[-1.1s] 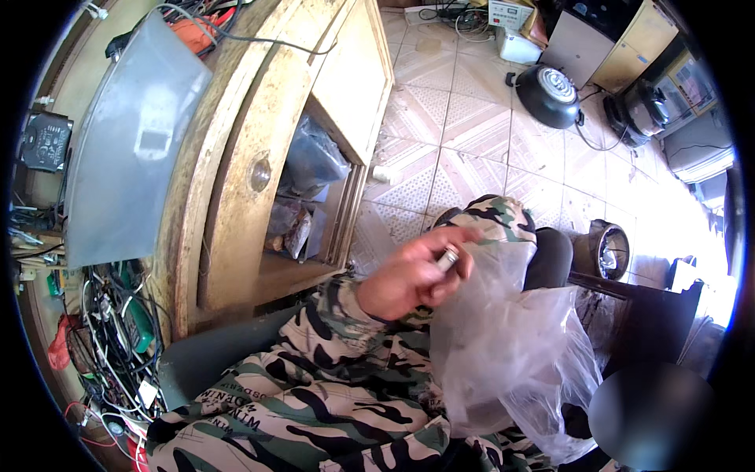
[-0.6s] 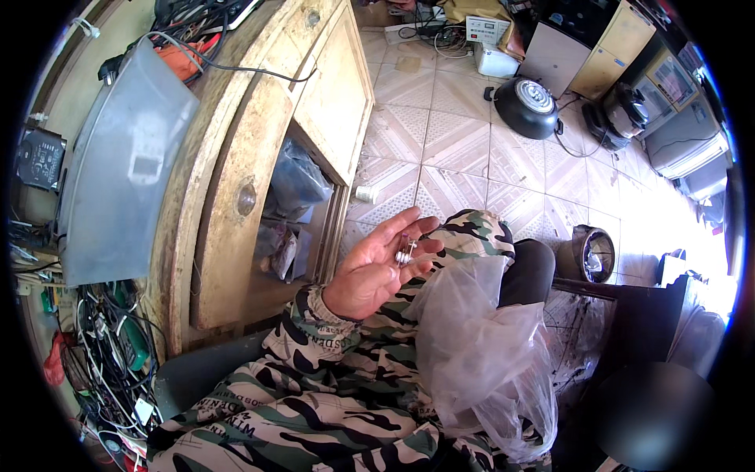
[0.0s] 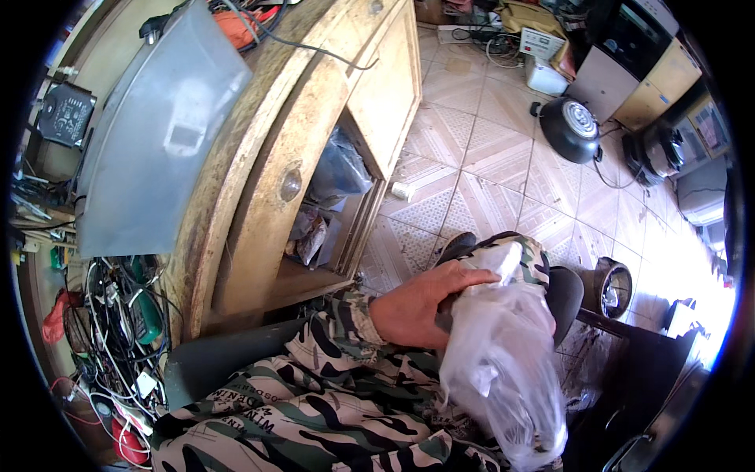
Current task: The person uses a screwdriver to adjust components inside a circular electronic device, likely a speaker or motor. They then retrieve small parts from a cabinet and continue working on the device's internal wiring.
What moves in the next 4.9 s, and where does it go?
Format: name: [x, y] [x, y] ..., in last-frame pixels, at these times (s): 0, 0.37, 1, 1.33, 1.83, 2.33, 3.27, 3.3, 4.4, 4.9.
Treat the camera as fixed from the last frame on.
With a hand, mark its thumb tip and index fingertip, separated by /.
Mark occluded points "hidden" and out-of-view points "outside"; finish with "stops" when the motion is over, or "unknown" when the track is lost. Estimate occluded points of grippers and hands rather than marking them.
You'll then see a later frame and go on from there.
translucent plastic bag: [503, 354] [364, 212] hidden hidden hidden hidden hidden hidden hidden hidden
left hand: [460, 336]/[492, 272] [376, 226]/[370, 223] [332, 189]/[333, 191] [606, 230]/[614, 217] unknown
right hand: [482, 331]/[476, 298] [474, 264]/[476, 243] [486, 279]/[484, 271] [588, 315]/[596, 298] unknown

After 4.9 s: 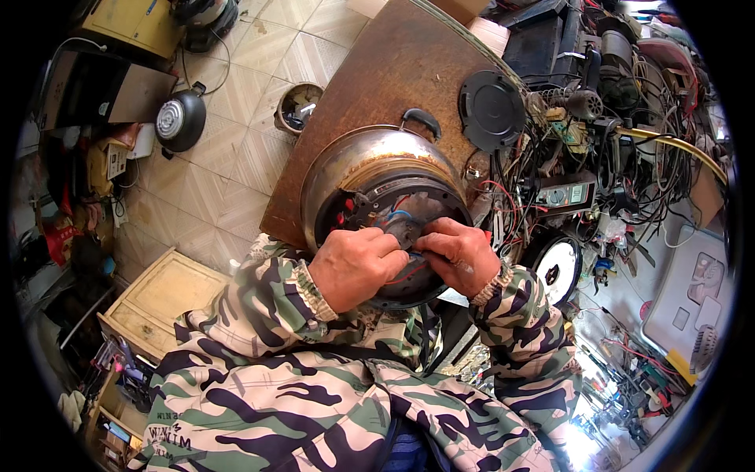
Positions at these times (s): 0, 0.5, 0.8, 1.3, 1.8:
right hand: [433, 258]/[420, 245] [432, 259]/[430, 248] [430, 258]/[432, 245] [424, 249]/[422, 238] [423, 248]/[417, 229]

